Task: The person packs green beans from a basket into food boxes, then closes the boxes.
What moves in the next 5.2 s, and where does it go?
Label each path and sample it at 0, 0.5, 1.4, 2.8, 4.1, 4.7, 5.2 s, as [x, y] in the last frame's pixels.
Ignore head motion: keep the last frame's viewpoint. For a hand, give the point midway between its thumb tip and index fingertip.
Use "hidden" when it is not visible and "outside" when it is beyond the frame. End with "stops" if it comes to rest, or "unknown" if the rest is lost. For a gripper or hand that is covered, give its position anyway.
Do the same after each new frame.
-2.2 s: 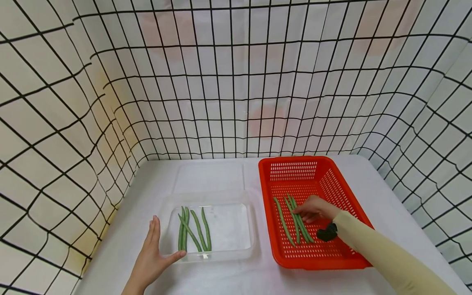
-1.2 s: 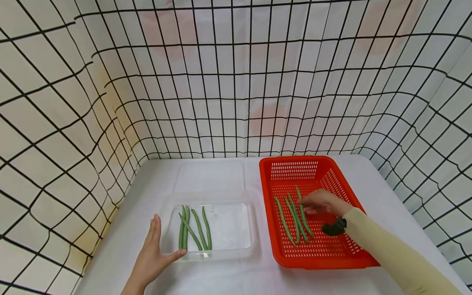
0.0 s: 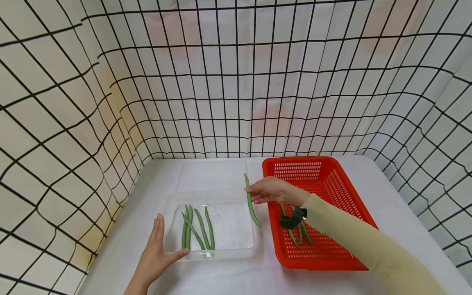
green bean: [250, 202] [223, 212] [214, 226] stops
green bean: [303, 226] [303, 226] [303, 226] [303, 226] [298, 218] [296, 210] [278, 197]
right hand: [249, 191] [224, 202] [222, 216] [301, 208] [299, 212] [296, 202] [279, 192]

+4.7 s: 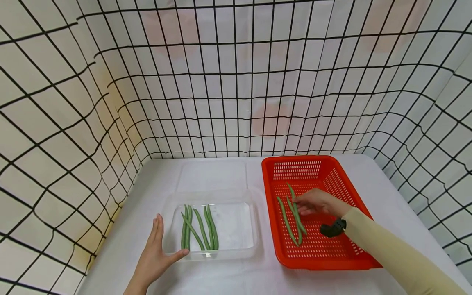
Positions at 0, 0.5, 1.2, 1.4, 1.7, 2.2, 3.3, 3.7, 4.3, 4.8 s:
green bean: [296, 211] [278, 197] [239, 204] [228, 209] [222, 216] [218, 220] [216, 226] stops
right hand: [296, 202] [279, 192] [240, 197] [230, 202] [223, 209] [220, 215] [263, 197] [293, 205] [300, 215] [296, 216]

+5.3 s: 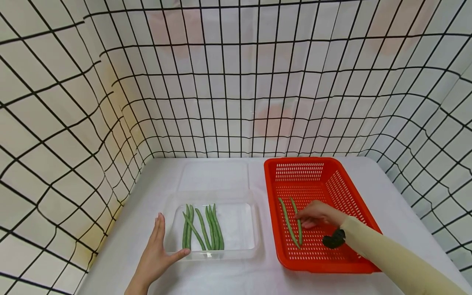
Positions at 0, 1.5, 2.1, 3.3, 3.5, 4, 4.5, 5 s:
green bean: [299, 220] [271, 200] [234, 208] [223, 228] stops
right hand: [299, 217] [273, 196] [237, 205] [230, 218] [235, 209] [271, 197] [295, 205] [295, 219]

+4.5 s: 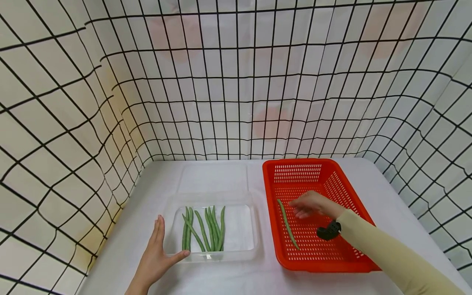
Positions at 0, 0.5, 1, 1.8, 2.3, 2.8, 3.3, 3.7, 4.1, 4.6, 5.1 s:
green bean: [286, 224] [286, 224] [284, 222] [284, 219] [285, 208] [265, 204] [235, 211] [220, 220] [218, 223] [212, 227] [212, 227]
right hand: [293, 206] [294, 219] [288, 220] [287, 215] [287, 203] [266, 199] [237, 206] [223, 216] [223, 219] [228, 214] [234, 188]

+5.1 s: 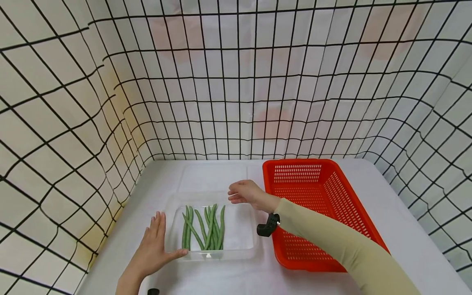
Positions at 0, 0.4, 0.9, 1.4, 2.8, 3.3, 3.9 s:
translucent plastic box lid: [213, 181] [213, 181] [213, 181] [213, 181] [211, 174] [209, 174] [212, 212]
left hand: [179, 227] [183, 177] [191, 184] [195, 183] [183, 175] [169, 180] [169, 219]
right hand: [233, 187] [239, 170] [234, 176] [236, 174] [242, 175] [242, 184] [243, 221]

